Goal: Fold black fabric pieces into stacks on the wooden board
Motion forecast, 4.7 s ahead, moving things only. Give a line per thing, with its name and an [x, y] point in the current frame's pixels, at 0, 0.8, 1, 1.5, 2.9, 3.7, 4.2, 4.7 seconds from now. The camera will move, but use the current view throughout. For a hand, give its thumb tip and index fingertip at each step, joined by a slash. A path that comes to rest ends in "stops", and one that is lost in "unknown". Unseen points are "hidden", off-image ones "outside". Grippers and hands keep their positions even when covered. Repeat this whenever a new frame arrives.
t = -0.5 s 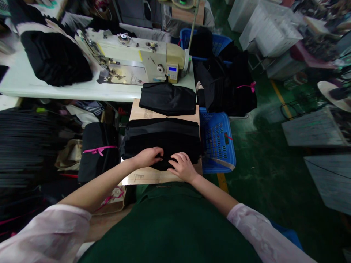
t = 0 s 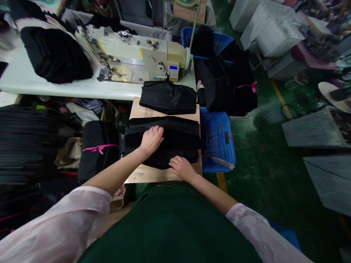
left hand: [163, 137]/[162, 135] [156, 167]/[163, 160] [159, 159]/[163, 159] [163, 152]/[160, 155] [162, 161]/[161, 162] [164, 156]/[162, 158] [161, 141]/[162, 140] [167, 150]/[162, 152]
right hand: [169, 170]/[169, 166] [171, 162]/[170, 163] [173, 158]/[171, 158] [171, 166]/[170, 166] [173, 161]/[170, 161] [169, 159]/[168, 161] [167, 169]/[165, 162] [171, 156]/[169, 157]

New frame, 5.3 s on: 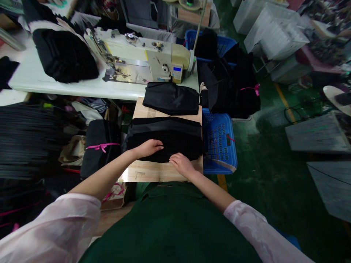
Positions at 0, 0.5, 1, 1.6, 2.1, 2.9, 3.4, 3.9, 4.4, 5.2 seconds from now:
bunch of black fabric pieces: [165, 138] [164, 138] [162, 133] [160, 135] [162, 112] [170, 94] [173, 95] stops
stack of black fabric pieces: hidden hidden hidden [157, 151] [157, 151] [157, 151] [160, 138] [161, 139] [161, 139] [164, 137]
left hand: [164, 148]/[161, 151] [162, 152]/[164, 152] [163, 144]/[163, 144] [165, 161]/[166, 159] [163, 160]/[161, 144] [165, 160]/[164, 146] [162, 155]/[162, 159] [163, 156]/[160, 160] [165, 158]/[161, 160] [161, 130]/[163, 127]
right hand: [169, 162]/[168, 163] [172, 154]/[170, 154] [167, 147]/[170, 128] [166, 149]/[167, 136] [175, 113]/[169, 100] [174, 114]/[173, 108] [172, 162]/[171, 160] [176, 157]/[170, 157] [171, 157]/[171, 160] [169, 161]/[169, 161]

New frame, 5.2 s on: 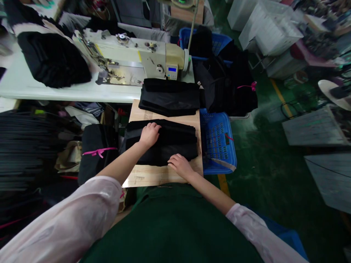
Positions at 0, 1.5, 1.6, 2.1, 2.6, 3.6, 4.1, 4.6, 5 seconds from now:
left hand: [158, 133]/[161, 129] [163, 159]/[163, 160] [163, 159]/[162, 161] [161, 153]/[160, 156] [163, 156]/[161, 158] [162, 160]/[160, 162] [160, 158]/[160, 159] [159, 150]/[159, 153] [159, 154]/[163, 153]
right hand: [168, 164]/[168, 164] [170, 158]/[169, 160] [170, 159]/[169, 161] [171, 164]/[170, 166] [171, 158]/[169, 159] [173, 160]/[172, 162] [172, 161]/[170, 162] [171, 161]/[170, 163] [173, 154]/[171, 154]

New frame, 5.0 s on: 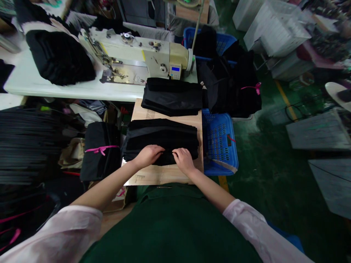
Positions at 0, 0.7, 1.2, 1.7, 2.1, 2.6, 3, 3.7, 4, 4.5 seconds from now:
left hand: [161, 153]/[165, 152] [167, 155]/[165, 158] [163, 154]/[162, 156] [165, 158]/[163, 159] [162, 150]/[164, 151] [160, 136]/[159, 133] [161, 164]/[160, 163] [158, 157]/[160, 159] [161, 158]/[162, 159] [158, 137]/[160, 137]
right hand: [174, 154]/[172, 153] [171, 161]/[170, 163] [169, 163]/[170, 161] [171, 158]/[170, 159] [169, 166]/[168, 163] [169, 164]/[170, 163] [169, 162]/[170, 163] [169, 161]/[169, 163] [170, 158]/[169, 158] [168, 165]/[168, 164]

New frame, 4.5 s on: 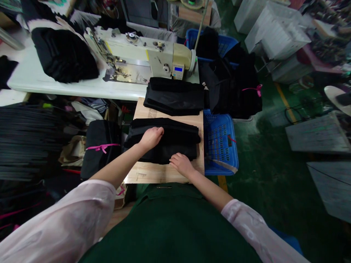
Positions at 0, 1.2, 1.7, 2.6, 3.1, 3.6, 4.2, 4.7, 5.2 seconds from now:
left hand: [160, 136]/[162, 136] [163, 152]/[162, 155] [164, 156]/[164, 157] [162, 136]/[161, 133] [161, 157]/[162, 157] [161, 154]/[161, 156] [161, 155]/[161, 158] [159, 150]/[161, 152] [161, 138]/[164, 136]
right hand: [170, 164]/[169, 163] [168, 163]/[168, 163] [170, 156]/[169, 157] [169, 164]/[169, 161] [172, 155]/[170, 156] [170, 159]/[169, 156] [167, 159]/[167, 159] [170, 154]/[167, 153] [169, 162]/[167, 159]

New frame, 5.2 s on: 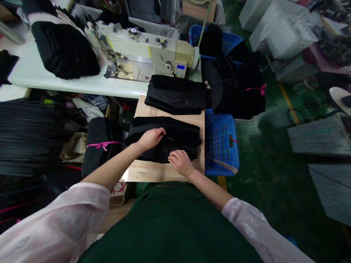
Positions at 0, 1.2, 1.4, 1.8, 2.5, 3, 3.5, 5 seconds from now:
left hand: [161, 137]/[165, 135] [160, 150]/[161, 152] [161, 150]/[161, 153] [161, 149]/[163, 149] [161, 139]/[158, 137] [161, 160]/[160, 160] [158, 150]/[160, 150] [162, 137]/[160, 136]

